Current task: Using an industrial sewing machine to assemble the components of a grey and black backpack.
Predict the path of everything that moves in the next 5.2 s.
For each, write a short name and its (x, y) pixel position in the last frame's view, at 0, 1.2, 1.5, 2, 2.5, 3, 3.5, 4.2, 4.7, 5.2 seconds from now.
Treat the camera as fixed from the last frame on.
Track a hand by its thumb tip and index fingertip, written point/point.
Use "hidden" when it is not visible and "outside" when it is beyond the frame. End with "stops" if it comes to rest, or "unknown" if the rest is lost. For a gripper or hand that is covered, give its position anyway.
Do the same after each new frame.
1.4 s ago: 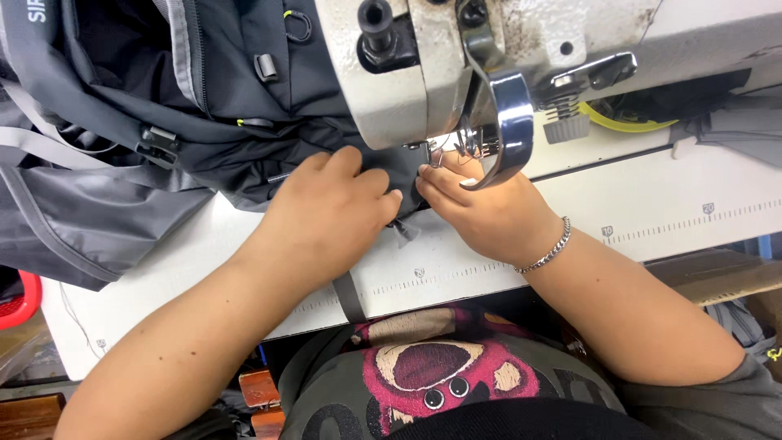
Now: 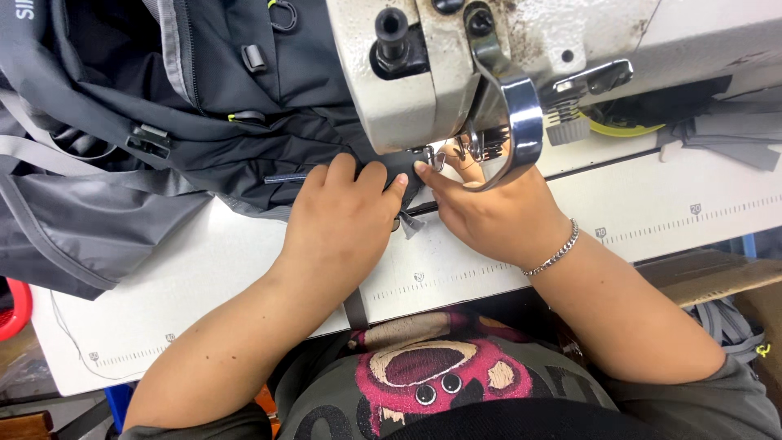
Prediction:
grey and black backpack: (165, 112) (169, 121) (167, 118) (157, 108) (161, 109) (162, 102) (153, 118) (156, 132) (156, 131) (147, 129)
left hand: (392, 191)/(394, 189) (365, 222)/(408, 181) (391, 219)/(402, 190) (409, 186)/(393, 208) (395, 179)/(379, 213) (387, 177)/(378, 204) (389, 172)/(398, 166) (386, 169)/(400, 134) (388, 174)/(393, 145) (399, 156)/(395, 147)
right hand: (438, 190)/(420, 171) (438, 174)/(429, 157) (435, 172)/(445, 179) (441, 178)/(429, 172) (446, 185)/(436, 171) (447, 177)/(436, 162) (445, 173)/(432, 167) (435, 180)/(422, 149) (420, 162)/(416, 149) (419, 155)/(418, 143)

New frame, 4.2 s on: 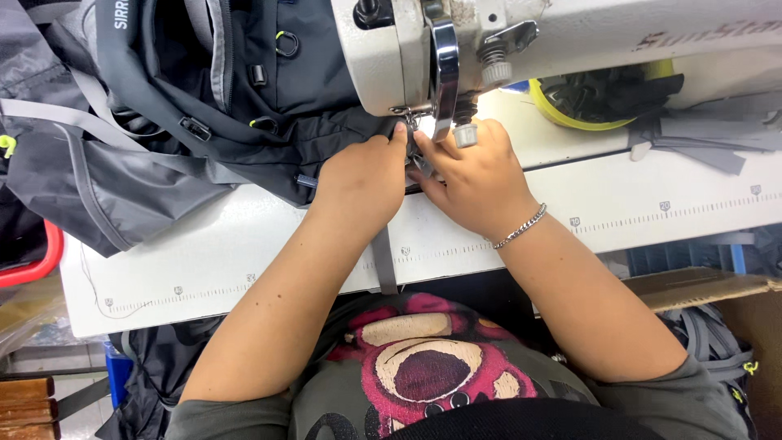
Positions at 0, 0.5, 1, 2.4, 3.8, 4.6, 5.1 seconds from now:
left hand: (384, 153)/(399, 125) (385, 157)/(392, 134) (394, 140)/(392, 135) (410, 195)/(407, 162) (387, 148)/(394, 134) (392, 148)/(396, 134) (390, 144)/(395, 127)
right hand: (425, 164)/(414, 134) (414, 149)/(410, 137) (413, 143)/(413, 132) (437, 160)/(431, 166) (425, 156)/(418, 147) (420, 160)/(410, 147) (418, 157)/(407, 138)

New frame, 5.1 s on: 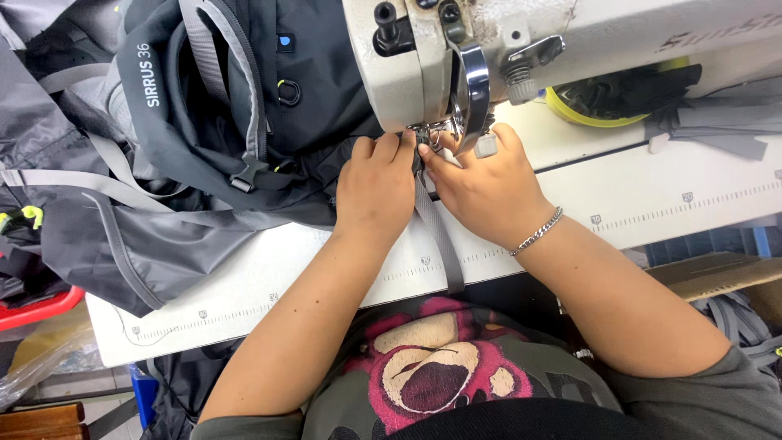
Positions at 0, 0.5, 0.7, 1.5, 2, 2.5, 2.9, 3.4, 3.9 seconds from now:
grey and black backpack: (210, 144) (208, 137) (207, 135) (205, 131) (241, 65) (154, 124) (167, 167) (141, 124) (162, 146)
left hand: (402, 155)/(406, 137) (401, 157)/(408, 131) (401, 157)/(406, 131) (404, 149)/(407, 135) (397, 139)/(391, 140) (376, 185)/(390, 165) (155, 254)/(109, 228) (229, 237)/(227, 216) (225, 280)/(164, 230)
right hand: (432, 166)/(421, 149) (435, 164)/(419, 145) (436, 162)/(422, 144) (435, 166)/(425, 150) (446, 162)/(452, 150) (447, 194)/(438, 164) (367, 306)/(347, 254) (325, 181)/(300, 154) (315, 196)/(273, 168)

